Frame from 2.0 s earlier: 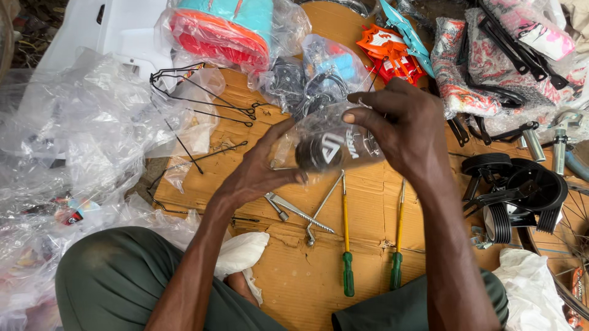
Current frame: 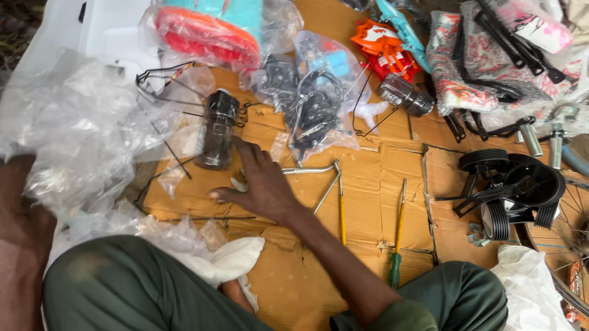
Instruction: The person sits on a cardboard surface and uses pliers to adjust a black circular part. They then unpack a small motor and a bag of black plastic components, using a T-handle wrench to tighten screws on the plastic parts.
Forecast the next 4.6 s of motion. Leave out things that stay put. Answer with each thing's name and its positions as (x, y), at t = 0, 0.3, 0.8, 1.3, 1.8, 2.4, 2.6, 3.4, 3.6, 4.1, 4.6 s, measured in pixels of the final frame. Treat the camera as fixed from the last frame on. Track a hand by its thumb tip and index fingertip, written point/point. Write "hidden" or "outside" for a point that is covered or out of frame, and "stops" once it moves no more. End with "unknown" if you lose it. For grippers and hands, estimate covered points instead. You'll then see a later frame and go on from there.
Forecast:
dark water bottle with white logo: (218, 129) (231, 115) (233, 118) (442, 73) (440, 68) stops
heap of empty clear plastic bags: (74, 129) (74, 129) (74, 129) (74, 129) (51, 129) outside outside (45, 165) stops
bag of black riveted parts: (316, 115) (316, 115) (316, 115) (316, 115) (316, 115) (316, 115) (316, 115) (320, 104) (255, 114) (244, 211) (254, 219)
bag of parts with blue grips: (327, 63) (327, 63) (327, 63) (327, 63) (327, 63) (327, 63) (327, 63) (327, 63) (327, 63) (344, 67) (264, 18)
bent black wire stay: (361, 129) (361, 129) (361, 129) (361, 129) (379, 111) (139, 115) (122, 142) (144, 127) stops
right hand: (213, 196)/(235, 135) (200, 173)/(212, 127) (244, 150)/(252, 107) (417, 83)/(467, 66) (366, 125)/(380, 113) (267, 131)/(256, 105) (221, 159)/(203, 139) (325, 121)/(349, 115) (296, 128)/(307, 110) (341, 109)/(367, 83) (252, 98)/(282, 53)

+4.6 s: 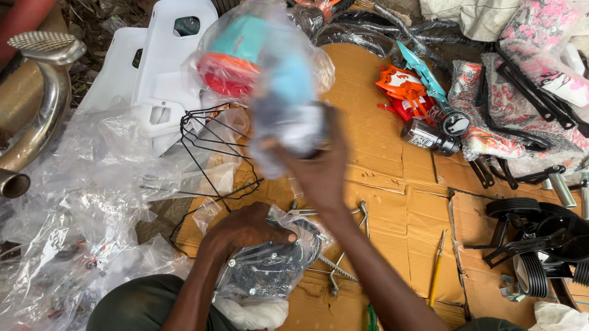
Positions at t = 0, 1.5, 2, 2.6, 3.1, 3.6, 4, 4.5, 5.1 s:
bag of black riveted parts: (267, 259) (241, 187) stops
bag of parts with blue grips: (287, 83) (160, 135) stops
small clear bag for brake parts: (299, 131) (310, 168) (312, 185) (295, 189) (300, 186) (314, 170) (319, 150) (307, 210) (307, 225)
left hand: (290, 240)/(268, 216) (296, 177)/(289, 160) (289, 172)/(280, 180) (282, 177)/(274, 182) (297, 178)/(288, 187) (311, 210)/(315, 209) (279, 150)/(274, 149) (296, 198)/(286, 184) (306, 201)/(297, 192)
right hand: (270, 145)/(299, 105) (334, 140)/(335, 141) (343, 139)/(343, 134) (302, 192)/(305, 178) (304, 183)/(310, 183) (337, 144)/(341, 150) (335, 168)/(338, 169) (312, 193)/(316, 185) (320, 189)/(314, 186)

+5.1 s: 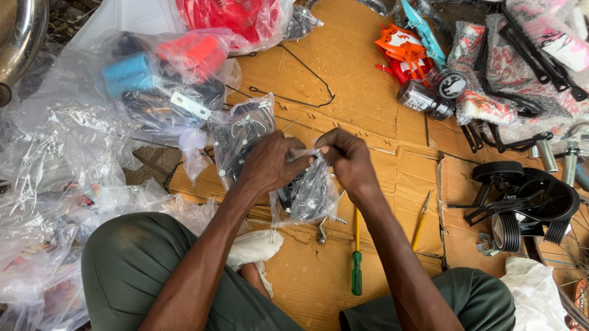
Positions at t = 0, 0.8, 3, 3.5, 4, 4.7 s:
small clear bag for brake parts: (306, 187) (295, 128) hidden hidden hidden hidden
coiled black brake cable: hidden hidden (320, 106) (387, 99) (452, 152) (457, 152)
black brake lever: hidden hidden (313, 115) (313, 115) (313, 115) (308, 103)
left hand: (307, 160)/(299, 151) (250, 102)/(253, 105) unknown
right hand: (322, 149)/(316, 146) (376, 141)/(386, 129) (321, 138)/(323, 117) (383, 113)/(388, 110) (448, 173)/(460, 157) (298, 128)/(314, 113)

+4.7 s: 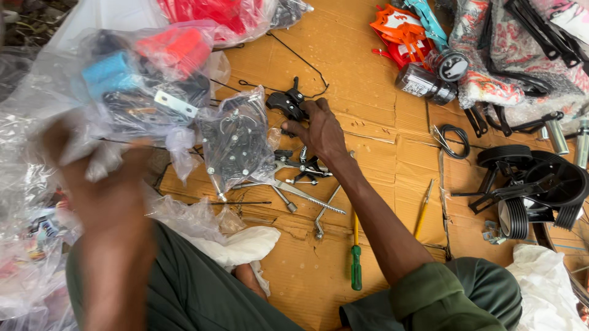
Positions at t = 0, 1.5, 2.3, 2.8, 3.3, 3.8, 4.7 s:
black brake lever: (295, 99) (293, 144) (275, 157) (323, 104) (302, 117) stops
black brake lever: (282, 105) (296, 118) (257, 106) (260, 113) (267, 102) (268, 109) (271, 122)
black brake caliper: (296, 158) (296, 158) (296, 158) (296, 158) (309, 152) (304, 112) (236, 104)
left hand: (152, 152)/(101, 122) (273, 116)/(291, 122) (281, 119)/(270, 115) (281, 123)/(252, 108) (271, 106)/(242, 89) (272, 107)/(290, 117) (218, 82)/(245, 90)
right hand: (287, 125)/(303, 109) (330, 140)/(308, 132) (267, 180)/(281, 151) (314, 131)/(320, 109) (311, 172)/(312, 138) (319, 128)/(319, 121) (278, 194)/(275, 174)

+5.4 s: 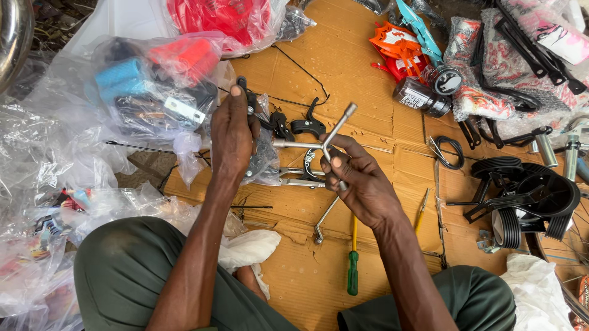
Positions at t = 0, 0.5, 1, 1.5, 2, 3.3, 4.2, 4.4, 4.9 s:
black brake caliper: (250, 106) (248, 104) (251, 115) (250, 113) (257, 115) (272, 131) stops
three-way socket wrench: (324, 146) (317, 157) (302, 152) (295, 156) (291, 169) (318, 172) (315, 156) (309, 151) (313, 147)
left hand: (234, 88)/(258, 109) (248, 97)/(268, 112) (256, 101)/(272, 119) (258, 103)/(274, 118) (271, 107)/(275, 116) (288, 125)/(292, 135) (289, 122)/(287, 134) (291, 124)/(292, 141) (289, 125)/(299, 126)
right hand: (333, 161)/(324, 140) (313, 156)/(313, 146) (301, 146)/(300, 141) (299, 150)/(296, 142) (293, 144)/(288, 140) (306, 152)/(305, 148) (301, 147)/(304, 132) (295, 142)/(301, 127) (302, 139)/(310, 120)

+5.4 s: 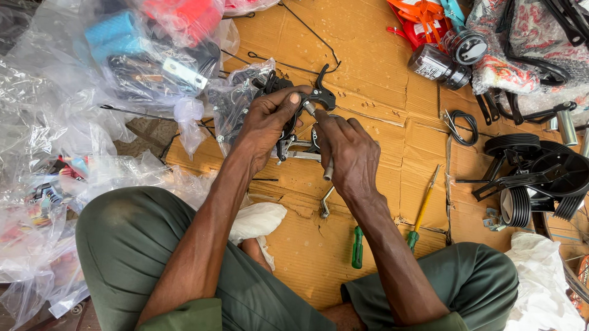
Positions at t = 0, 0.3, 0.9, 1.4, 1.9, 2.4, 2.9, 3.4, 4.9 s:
black brake caliper: (283, 101) (283, 101) (279, 100) (283, 102) (267, 101) (251, 102) (235, 103) stops
black brake caliper: (316, 138) (316, 138) (316, 138) (316, 138) (316, 138) (309, 105) (259, 79) (265, 82) (294, 115)
three-way socket wrench: (327, 138) (328, 133) (330, 134) (328, 130) (365, 146) (325, 139) (333, 146) (327, 137) (331, 131)
left hand: (300, 97)/(312, 95) (301, 100)/(312, 95) (298, 94)/(308, 92) (300, 103)/(308, 96) (263, 72)/(282, 61) (278, 75)/(281, 89) (283, 74)/(285, 85) (287, 81)/(291, 91) (292, 107)/(294, 126)
right hand: (324, 133)/(322, 114) (317, 120)/(317, 120) (313, 125)/(315, 119) (309, 119)/(308, 127) (354, 121)/(357, 123) (309, 114)/(314, 114) (317, 114)/(304, 123) (315, 111)/(299, 121) (311, 113)/(320, 114)

